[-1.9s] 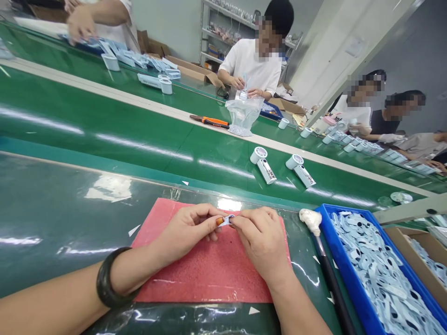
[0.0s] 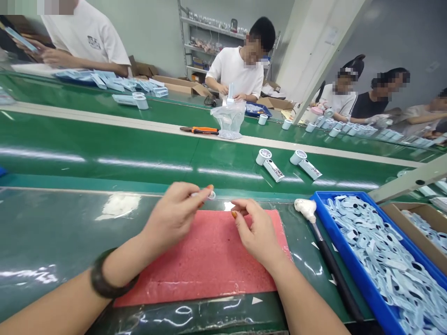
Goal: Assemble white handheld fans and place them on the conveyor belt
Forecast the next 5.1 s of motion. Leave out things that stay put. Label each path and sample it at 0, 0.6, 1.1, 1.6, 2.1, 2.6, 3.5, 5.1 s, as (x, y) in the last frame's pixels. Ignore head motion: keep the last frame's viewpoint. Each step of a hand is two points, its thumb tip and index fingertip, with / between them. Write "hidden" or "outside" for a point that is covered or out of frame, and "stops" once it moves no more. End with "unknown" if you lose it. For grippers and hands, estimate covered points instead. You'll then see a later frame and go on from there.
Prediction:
small light-blue plastic cover strip: (203, 194) (215, 199) (225, 204) (222, 206) (224, 207) (225, 207) (227, 226) (224, 231)
small black round disc: (219, 208) (225, 204) (229, 201) (229, 203) (229, 204) (229, 205) hidden (225, 222)
left hand: (194, 202)/(212, 193) (198, 190)/(210, 189) (226, 205)/(225, 204) (223, 207)/(221, 205) (226, 211)/(223, 206) (225, 210)/(221, 207) (228, 221)/(228, 214) (227, 222)/(223, 225)
right hand: (237, 214)/(230, 205) (233, 221)/(224, 211) (240, 213)/(234, 206) (235, 218)/(226, 204) (234, 219)/(226, 206) (238, 211)/(234, 202) (236, 216)/(229, 220) (236, 222)/(228, 221)

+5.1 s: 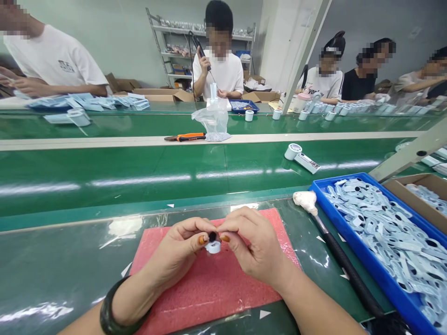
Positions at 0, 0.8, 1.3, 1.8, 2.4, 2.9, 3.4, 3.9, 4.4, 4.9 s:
small light-blue plastic cover strip: (213, 247) (217, 248) (214, 247) (214, 249) (212, 250) (211, 247) (213, 236) (216, 226) (215, 227) (215, 231)
small black round disc: (212, 236) (219, 233) (218, 231) (219, 232) (221, 239) (217, 229) (222, 225) (221, 226) stops
left hand: (213, 238)/(213, 239) (220, 237)/(221, 241) (219, 234)/(217, 245) (220, 234)/(214, 246) (219, 239)/(218, 250) (221, 230)/(213, 238) unknown
right hand: (225, 235)/(216, 235) (228, 232)/(222, 235) (228, 230)/(222, 232) (235, 227)/(234, 232) (231, 234)/(227, 239) (235, 220)/(228, 226) (232, 222)/(223, 226) (230, 226)/(224, 227) (230, 228)/(224, 228) (228, 228)/(223, 233)

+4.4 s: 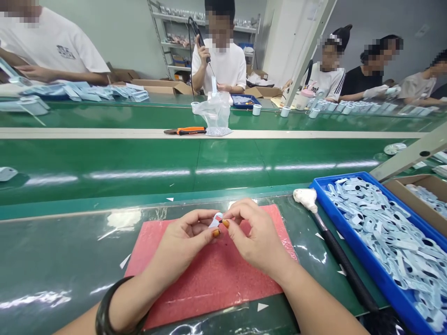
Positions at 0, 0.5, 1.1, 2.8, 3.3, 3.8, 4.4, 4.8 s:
small light-blue plastic cover strip: (215, 221) (215, 225) (213, 222) (212, 220) (222, 210) (233, 198) (201, 242) (195, 270)
small black round disc: (221, 221) (219, 223) (216, 216) (207, 222) (217, 209) (227, 195) (191, 241) (186, 270)
white handheld fan body: (4, 174) (4, 174) (4, 174) hidden hidden (188, 249) (138, 288) (168, 305)
right hand: (230, 223)/(224, 223) (228, 223)/(223, 227) (228, 219)/(220, 214) (222, 224)/(210, 212) unknown

